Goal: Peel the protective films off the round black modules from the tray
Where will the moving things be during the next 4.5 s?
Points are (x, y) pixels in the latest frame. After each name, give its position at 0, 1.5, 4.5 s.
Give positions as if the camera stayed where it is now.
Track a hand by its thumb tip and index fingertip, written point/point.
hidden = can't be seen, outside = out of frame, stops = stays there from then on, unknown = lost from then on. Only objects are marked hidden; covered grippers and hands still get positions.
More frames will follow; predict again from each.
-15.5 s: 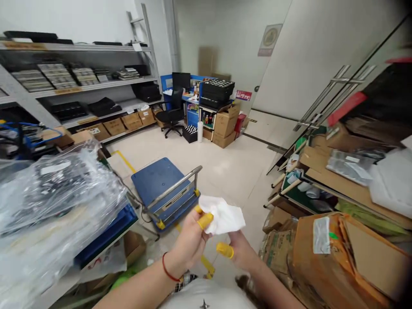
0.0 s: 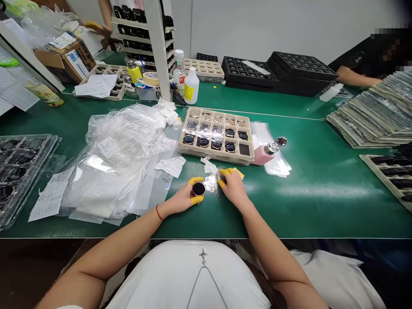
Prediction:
round black module: (198, 189) (195, 186) (92, 178)
left hand: (204, 197)/(205, 181) (204, 196)/(203, 182) (122, 193)/(114, 169)
right hand: (220, 177)/(216, 172) (201, 186)/(198, 186) (206, 178)/(204, 186)

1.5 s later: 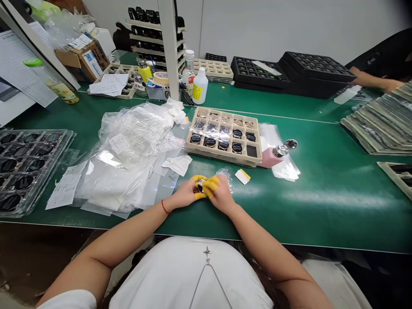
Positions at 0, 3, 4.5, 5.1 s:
round black module: (200, 186) (107, 173) (188, 144) (207, 151)
left hand: (209, 196)/(209, 182) (134, 188)/(128, 165) (197, 156)/(191, 134) (214, 164)/(212, 144)
right hand: (207, 186)/(204, 186) (216, 177)/(213, 185) (245, 152)/(239, 132) (246, 150)/(246, 152)

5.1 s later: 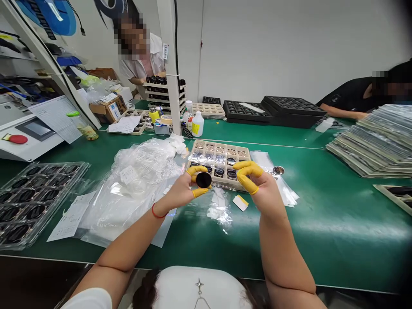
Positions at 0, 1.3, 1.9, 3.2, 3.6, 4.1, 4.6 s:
round black module: (203, 179) (210, 190) (210, 190) (203, 206) (200, 206) (202, 204) (203, 204)
left hand: (209, 191)/(207, 173) (216, 200)/(217, 181) (216, 200)/(216, 180) (208, 214)/(208, 200) stops
right hand: (234, 177)/(234, 179) (215, 185)/(215, 186) (216, 185)/(216, 187) (237, 201)/(236, 198) (206, 204)/(201, 202) (213, 204)/(203, 203) (217, 215)/(205, 212)

